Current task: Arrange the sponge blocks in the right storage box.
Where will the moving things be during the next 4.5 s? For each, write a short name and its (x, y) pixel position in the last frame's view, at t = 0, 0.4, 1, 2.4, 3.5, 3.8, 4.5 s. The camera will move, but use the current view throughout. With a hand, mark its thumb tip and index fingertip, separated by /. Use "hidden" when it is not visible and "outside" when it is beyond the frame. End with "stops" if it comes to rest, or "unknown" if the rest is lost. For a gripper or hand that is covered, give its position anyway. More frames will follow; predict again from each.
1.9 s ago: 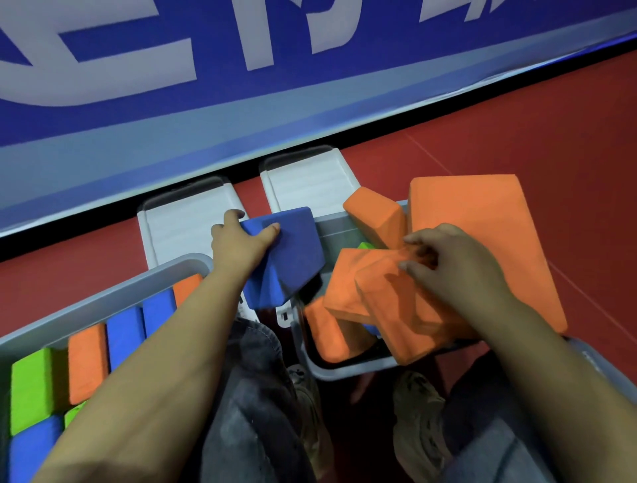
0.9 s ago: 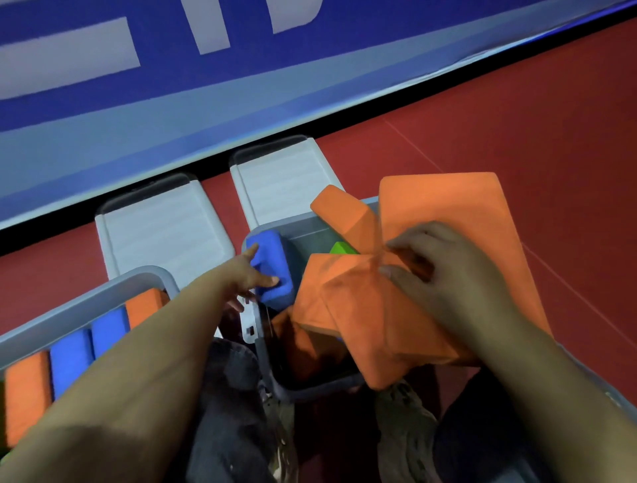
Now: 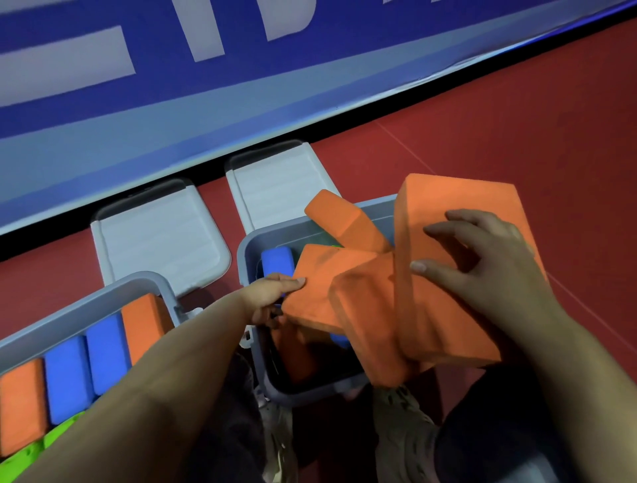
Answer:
orange sponge block: (463, 269) (473, 272) (405, 281) (404, 294) (328, 196) (231, 218) (221, 241)
orange sponge block: (370, 319) (370, 319) (370, 319) (370, 319) (262, 272) (222, 292) (261, 306)
orange sponge block: (320, 286) (321, 278) (213, 254) (258, 270) (251, 322) (258, 323) (263, 322)
left hand: (309, 280)/(300, 287) (310, 274)/(296, 266) (214, 250)/(162, 224) (265, 293)/(238, 278) (246, 255)/(229, 250) (191, 270)/(191, 273) (147, 287)/(189, 295)
right hand: (406, 267)/(422, 228) (422, 268)/(440, 232) (360, 330)/(357, 293) (422, 291)/(439, 274) (385, 226)/(381, 203) (270, 218)/(282, 204) (241, 242)/(255, 222)

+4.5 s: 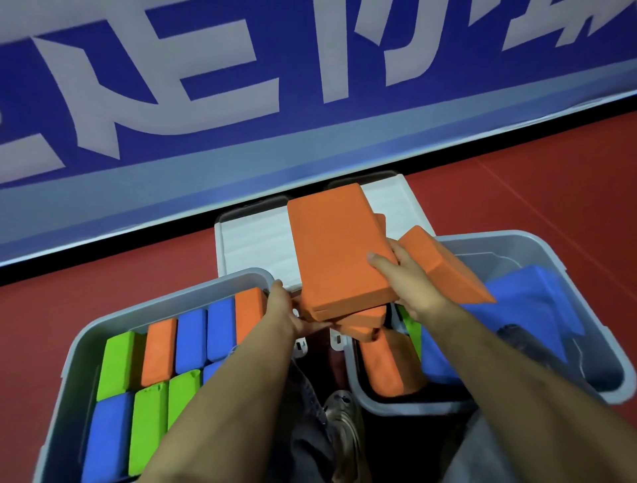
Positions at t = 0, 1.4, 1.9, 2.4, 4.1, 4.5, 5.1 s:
orange sponge block: (360, 314) (376, 245) stops
orange sponge block: (360, 329) (406, 275) stops
orange sponge block: (391, 362) (397, 359) (384, 355) (394, 346) (384, 347) (387, 352) (392, 349)
blue sponge block: (478, 341) (489, 345) (485, 335) (474, 328) (439, 338) (438, 335) (447, 326)
left hand: (281, 276)/(307, 289) (403, 358)/(390, 360) (387, 343)/(364, 361) (428, 370)/(376, 334) (385, 362)/(373, 343) (408, 355)/(381, 336) (410, 353)/(366, 347)
right hand: (367, 250)/(375, 236) (535, 361)/(566, 357) (505, 353)/(548, 312) (483, 348)/(517, 295) (445, 353)/(469, 312) (428, 365)/(452, 327) (449, 352)/(466, 296)

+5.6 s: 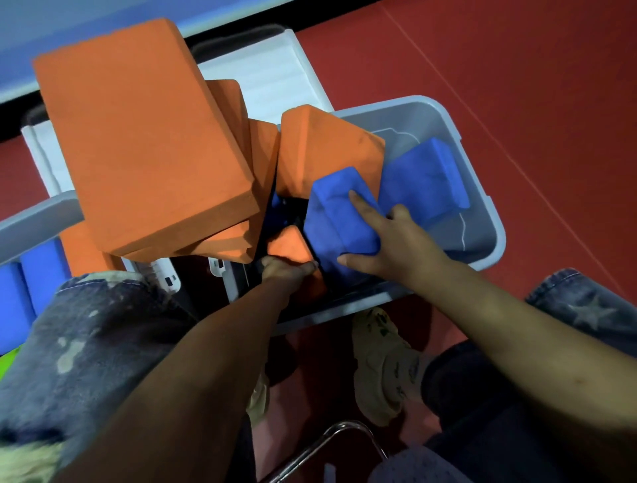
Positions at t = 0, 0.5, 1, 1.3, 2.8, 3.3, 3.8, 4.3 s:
orange sponge block: (294, 254) (294, 253) (282, 256) (270, 287) stops
blue sponge block: (340, 224) (339, 228) (316, 243) (318, 246) (316, 201) (317, 225) (329, 262) (326, 258)
green sponge block: (347, 218) (347, 218) (347, 218) (347, 218) (341, 237) (367, 238) (390, 237) (374, 245)
left hand: (312, 251)/(278, 239) (315, 260)/(261, 258) (304, 243)/(292, 244) (331, 239)/(299, 196) (345, 178)/(327, 125) (346, 192)/(320, 146) (353, 251)/(319, 204) (332, 259)/(291, 209)
right hand: (342, 258)/(356, 185) (328, 273)/(354, 202) (314, 283)/(325, 218) (347, 260)/(339, 248) (353, 243)/(360, 239) (354, 233)/(372, 215) (357, 173)/(385, 177) (361, 232)/(367, 226)

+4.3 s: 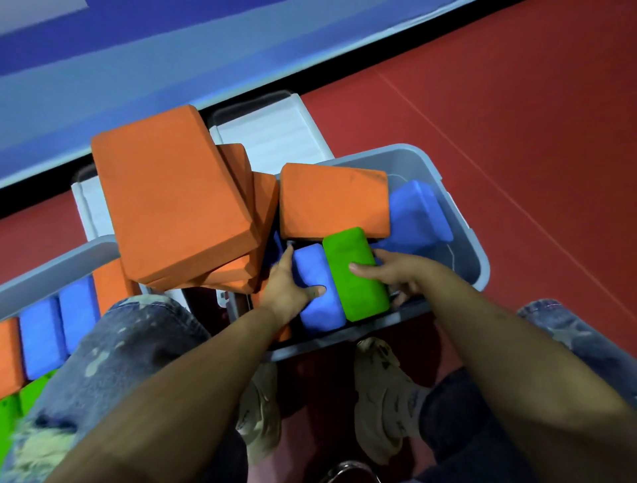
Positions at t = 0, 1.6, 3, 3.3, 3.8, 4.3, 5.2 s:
orange sponge block: (333, 201) (333, 201) (326, 174) (314, 193) (285, 215) (292, 219) (292, 219)
blue sponge block: (317, 288) (310, 302) (294, 300) (298, 305) (296, 296) (297, 296) (309, 283)
green sponge block: (355, 274) (331, 281) (331, 281) (331, 281) (331, 281) (321, 283) (349, 248)
left hand: (323, 288)/(287, 245) (310, 255)/(309, 237) (294, 260)/(284, 256) (304, 267)/(287, 257) (283, 279)/(275, 257) (302, 288)/(272, 258) (326, 269)/(278, 247)
right hand: (347, 263)/(356, 258) (373, 223)/(387, 222) (336, 167)/(368, 127) (317, 189)/(352, 158) (289, 242)/(296, 220) (316, 259)/(338, 210) (354, 252)/(361, 199)

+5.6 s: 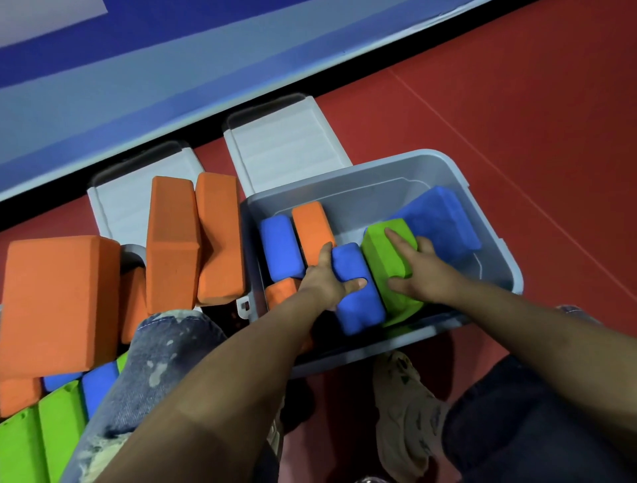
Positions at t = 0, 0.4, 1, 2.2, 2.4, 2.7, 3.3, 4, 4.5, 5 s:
blue sponge block: (356, 287) (354, 296) (353, 294) (357, 291) (347, 293) (354, 292) (351, 293) (347, 296) (346, 295) (326, 279)
green sponge block: (392, 269) (391, 269) (387, 267) (376, 278) stops
blue sponge block: (438, 224) (438, 224) (429, 228) (382, 183) (390, 194) (382, 196) (357, 162) (358, 206) (348, 216) (348, 216)
left hand: (367, 280)/(327, 240) (375, 236)/(335, 227) (374, 259)/(346, 238) (357, 287)/(339, 246) (347, 289)/(331, 248) (354, 286)/(336, 245) (347, 285)/(331, 244) (345, 293)/(330, 252) (335, 294)/(327, 255) (240, 221)/(237, 206)
right hand: (386, 283)/(388, 225) (386, 266)/(378, 240) (431, 240)/(462, 239) (402, 211)/(417, 169) (418, 211)/(424, 165) (408, 214)/(419, 172) (380, 180)/(410, 151) (343, 228)/(382, 222) (357, 254)/(347, 231) (251, 212)/(281, 198)

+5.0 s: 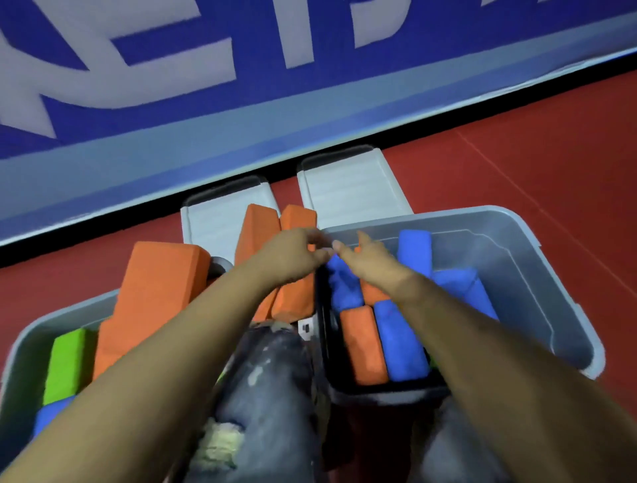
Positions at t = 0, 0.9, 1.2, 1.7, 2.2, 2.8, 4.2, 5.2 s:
orange sponge block: (157, 299) (161, 297) (154, 285) (182, 246) (220, 244) (216, 218) (309, 262) (327, 270)
orange sponge block: (257, 239) (251, 259) (248, 260) (248, 257) (259, 260) (264, 229) (368, 241) (376, 228)
orange sponge block: (297, 269) (297, 269) (297, 269) (297, 269) (299, 258) (303, 232) (414, 237) (425, 217)
left hand: (329, 248)/(325, 236) (160, 317)/(176, 331) (150, 307)/(136, 327) (197, 277)/(142, 246) (236, 281)/(194, 243) (235, 260)/(182, 226) (338, 310)/(290, 278) (438, 260)/(441, 232)
right hand: (334, 243)/(357, 234) (233, 271)/(290, 247) (234, 273)/(288, 248) (243, 267)/(290, 248) (319, 257)/(306, 273) (332, 219)/(316, 235) (402, 243)/(421, 239) (476, 235)/(482, 243)

